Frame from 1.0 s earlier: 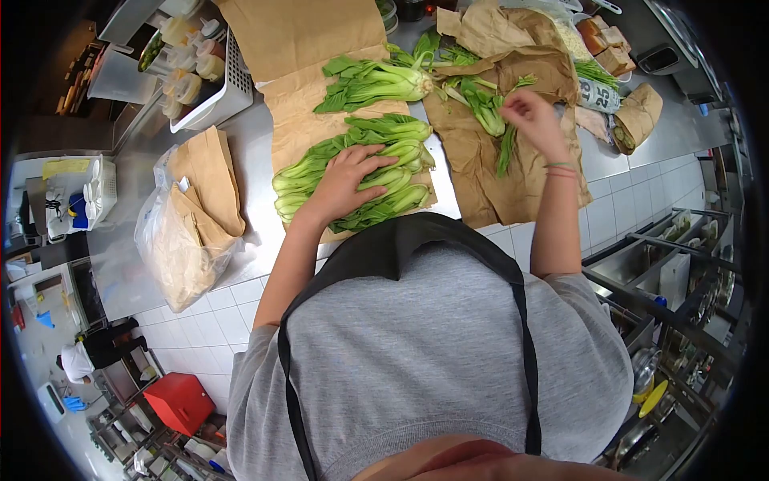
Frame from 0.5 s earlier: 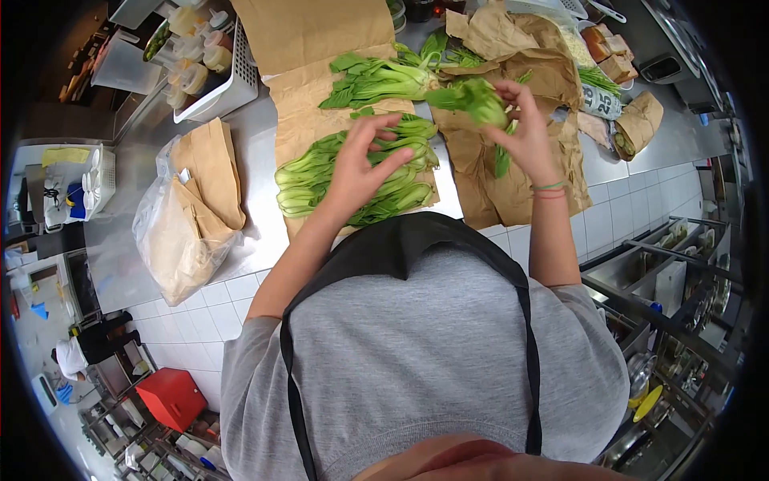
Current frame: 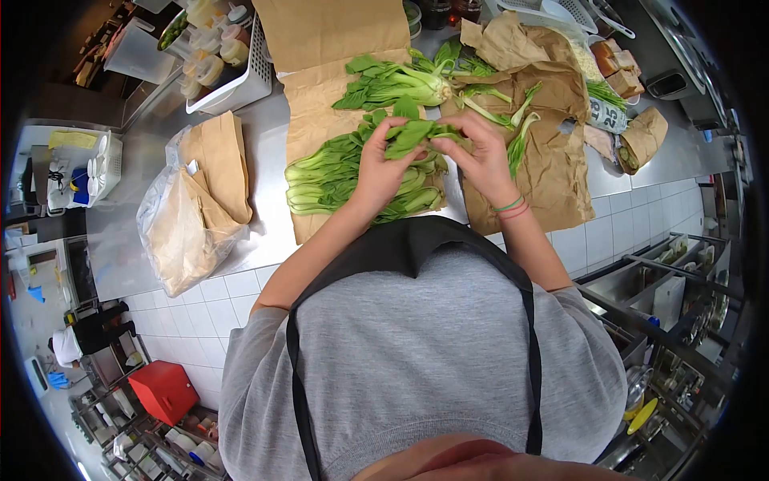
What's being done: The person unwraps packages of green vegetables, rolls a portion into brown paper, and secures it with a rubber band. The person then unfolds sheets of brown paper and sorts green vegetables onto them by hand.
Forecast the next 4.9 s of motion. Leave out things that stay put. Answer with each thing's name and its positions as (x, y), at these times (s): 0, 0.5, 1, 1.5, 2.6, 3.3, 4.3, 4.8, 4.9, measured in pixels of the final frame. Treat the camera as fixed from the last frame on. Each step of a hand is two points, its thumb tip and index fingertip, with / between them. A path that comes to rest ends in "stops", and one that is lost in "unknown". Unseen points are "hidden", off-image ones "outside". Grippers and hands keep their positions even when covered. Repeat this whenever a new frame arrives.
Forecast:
small bok choy head: (417, 133) (401, 124) (411, 134) (399, 132) (399, 132) hidden hidden hidden hidden
large bok choy head: (399, 84) (399, 84) (399, 84) (399, 84) (346, 169) (353, 160) stops
bunch of loose bok choy leaves: hidden hidden hidden hidden hidden (409, 125) (457, 93) (474, 104) (474, 104)
left hand: (425, 146)/(418, 123) (404, 132)/(390, 113) (410, 149)/(394, 106) (348, 111)/(319, 75) (297, 184)/(297, 158) (364, 182)/(364, 137) (280, 170)/(256, 135) (367, 183)/(374, 145) (366, 183)/(374, 145)
right hand: (436, 146)/(441, 117) (493, 108)/(495, 94) (433, 160)/(433, 110) (455, 110)/(466, 75) (376, 177)/(360, 142) (440, 138)/(433, 119) (489, 105)/(490, 94) (425, 187)/(423, 158) (432, 210)/(425, 183)

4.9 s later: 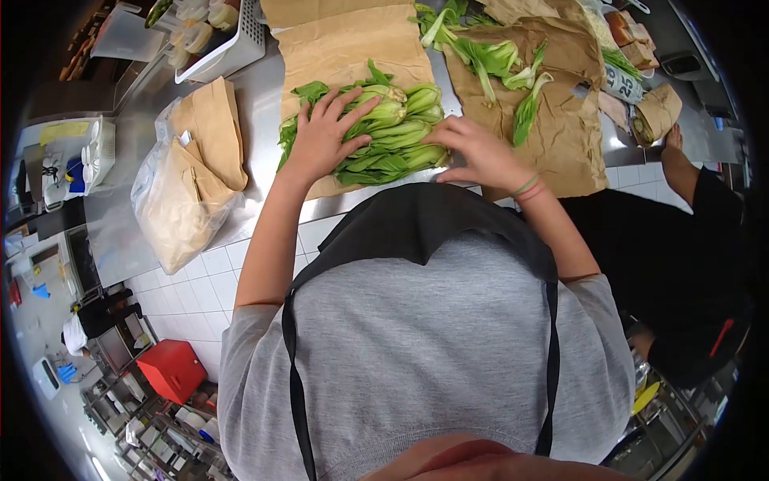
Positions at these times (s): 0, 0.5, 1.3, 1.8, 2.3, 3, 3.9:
medium bok choy head: (400, 161) (522, 36) (347, 67) (337, 71) (324, 111) (336, 107) (336, 107)
left hand: (368, 140)/(375, 100) (367, 147)/(379, 106) (375, 148)/(330, 73) (345, 100)/(255, 33) (303, 113)/(286, 102) (345, 170)/(350, 129) (355, 186)/(354, 183)
right hand: (440, 168)/(432, 139) (512, 91)/(512, 72) (377, 65)/(362, 53) (304, 68)/(295, 26) (377, 149)/(346, 106) (393, 142)/(367, 92) (393, 136)/(367, 89)

